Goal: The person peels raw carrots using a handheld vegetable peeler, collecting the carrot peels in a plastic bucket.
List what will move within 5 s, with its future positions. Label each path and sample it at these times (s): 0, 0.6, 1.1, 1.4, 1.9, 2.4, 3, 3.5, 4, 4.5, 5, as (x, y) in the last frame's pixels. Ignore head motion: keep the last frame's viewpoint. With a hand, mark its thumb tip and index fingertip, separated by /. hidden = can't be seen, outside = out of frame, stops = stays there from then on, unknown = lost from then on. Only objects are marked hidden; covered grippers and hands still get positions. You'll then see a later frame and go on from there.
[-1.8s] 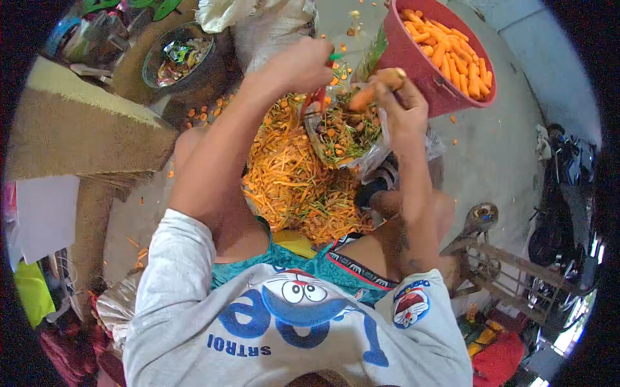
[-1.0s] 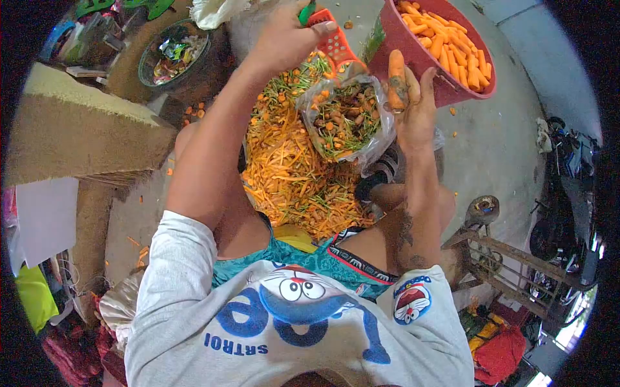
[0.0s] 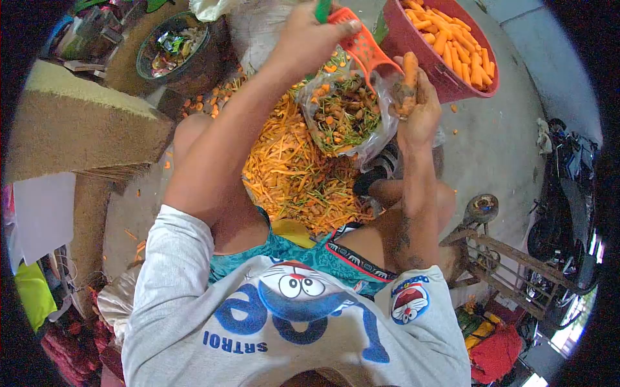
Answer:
orange-red vegetable peeler: (363, 46) (374, 58) (358, 47) (356, 55) (363, 35) (361, 27) (357, 23) (397, 84) (362, 27) (383, 57) (384, 58)
green-handled knife: (323, 9) (345, 23) (323, 13) (330, 16) (310, 12) hidden hidden (359, 38) (349, 31) (338, 25) (335, 26)
carrot: (409, 83) (406, 81) (410, 84) (414, 86) (412, 89) (403, 95) (403, 100) (409, 115) (403, 99) (410, 103) (409, 111)
left hand: (359, 24)/(351, 27) (368, 32)/(355, 27) (358, 26)/(349, 24) (358, 34)/(347, 37) (352, 8)/(342, 13) outside/(337, 4) (348, 1)/(335, 1) (392, 35)/(376, 37) outside/(342, 1) (381, 36)/(369, 31) (378, 35)/(368, 32)
right hand: (423, 75)/(406, 56) (418, 74)/(405, 56) (423, 76)/(411, 60) (427, 78)/(416, 62) (424, 79)/(406, 72) (419, 90)/(391, 73) (422, 92)/(393, 79) (420, 82)/(397, 70) (423, 93)/(395, 78) (425, 91)/(398, 73) (423, 89)/(399, 72)

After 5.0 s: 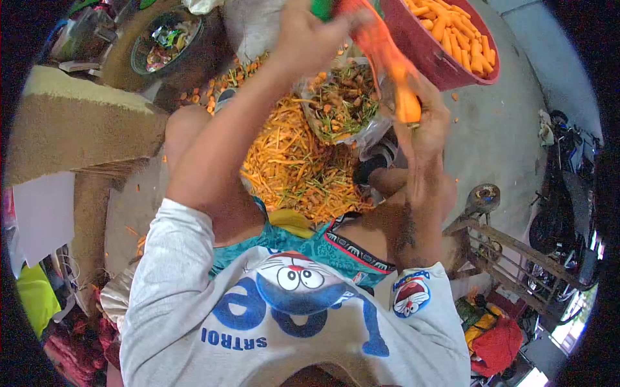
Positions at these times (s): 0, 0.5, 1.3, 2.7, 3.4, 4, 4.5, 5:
orange-red vegetable peeler: (376, 39) (351, 7) (323, 92) (276, 63) (266, 58) (305, 76) (291, 64) (279, 56)
green-handled knife: (323, 8) outside (347, 50) (293, 7) (279, 1) (335, 23) (355, 36) (303, 10)
carrot: (405, 95) (405, 79) (410, 80) hidden hidden hidden hidden hidden
long carrot: hidden hidden hidden hidden (324, 97) (408, 41) (390, 50) (369, 60)
left hand: (369, 15)/(358, 13) outside (334, 64)/(327, 56) (278, 26)/(273, 20) (264, 22)/(262, 17) (316, 37)/(312, 24) (335, 45)/(328, 38) (297, 27)/(290, 21)
right hand: (420, 71)/(394, 54) (430, 84)/(398, 61) (408, 73)/(406, 65) (314, 107)/(321, 109) (331, 93)/(330, 101) (399, 42)/(411, 33) (384, 57)/(397, 46) (379, 64)/(376, 66)

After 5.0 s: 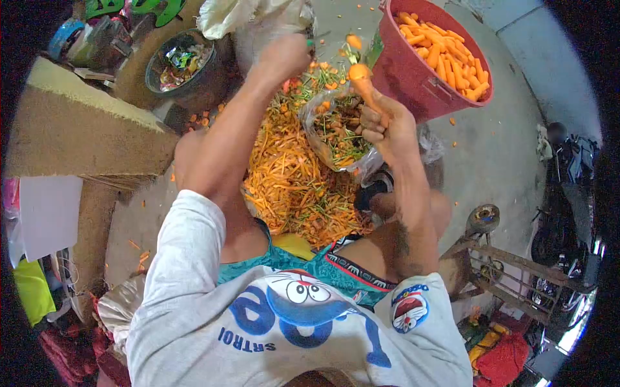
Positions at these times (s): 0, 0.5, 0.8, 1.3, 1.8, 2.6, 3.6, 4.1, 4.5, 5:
orange-red vegetable peeler: (288, 86) (301, 90) (309, 93) (323, 98) (331, 92) (321, 31) (331, 30) (364, 74) (374, 96) (340, 43)
green-handled knife: (310, 44) (332, 56) (335, 56) (339, 57) (328, 56) (282, 22) (306, 35) (319, 43) (339, 62) (307, 40)
long carrot: (368, 92) (371, 91) (367, 92) (378, 84) (399, 91) (379, 99) (386, 98) (389, 108) (394, 120) (384, 99)
left hand: (304, 60)/(298, 54) (318, 67)/(315, 64) (311, 71)/(308, 69) (327, 71)/(318, 69) (335, 77)/(331, 70) (312, 23)/(302, 27) (322, 19)/(316, 17) (339, 40)/(329, 35) (358, 62)/(348, 55) (329, 26)/(323, 23)
right hand: (377, 95)/(374, 97) (376, 100)/(370, 103) (373, 103)/(369, 97) (388, 96)/(381, 90) (409, 93)/(399, 87) (397, 94)/(374, 86) (402, 94)/(382, 84) (395, 86)/(370, 78) (396, 88)/(373, 79) (395, 96)/(372, 82)

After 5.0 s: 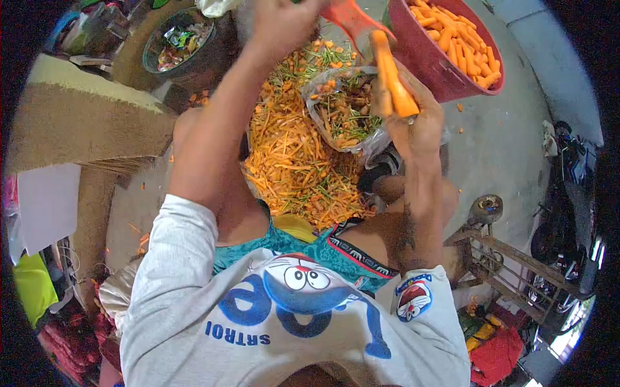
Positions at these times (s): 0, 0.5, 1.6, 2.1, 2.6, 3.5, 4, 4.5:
orange-red vegetable peeler: (349, 16) (335, 5) (324, 3) (337, 94) (350, 113) (270, 70) (259, 68) (274, 75)
green-handled knife: (312, 11) outside outside (350, 52) (383, 67) (290, 17) (279, 15) (295, 21)
long carrot: (395, 77) (402, 78) (401, 80) (428, 81) (403, 77) hidden hidden hidden
left hand: outside outside outside (337, 67)/(334, 58) (361, 75)/(364, 60) (276, 36)/(272, 31) (263, 33)/(262, 29) (272, 43)/(277, 33)
right hand: (408, 75)/(382, 59) (418, 76)/(384, 60) (419, 77)/(390, 67) (451, 71)/(413, 54) (405, 73)/(394, 77) (325, 105)/(328, 103) (317, 114)/(330, 122) (335, 127)/(338, 114)

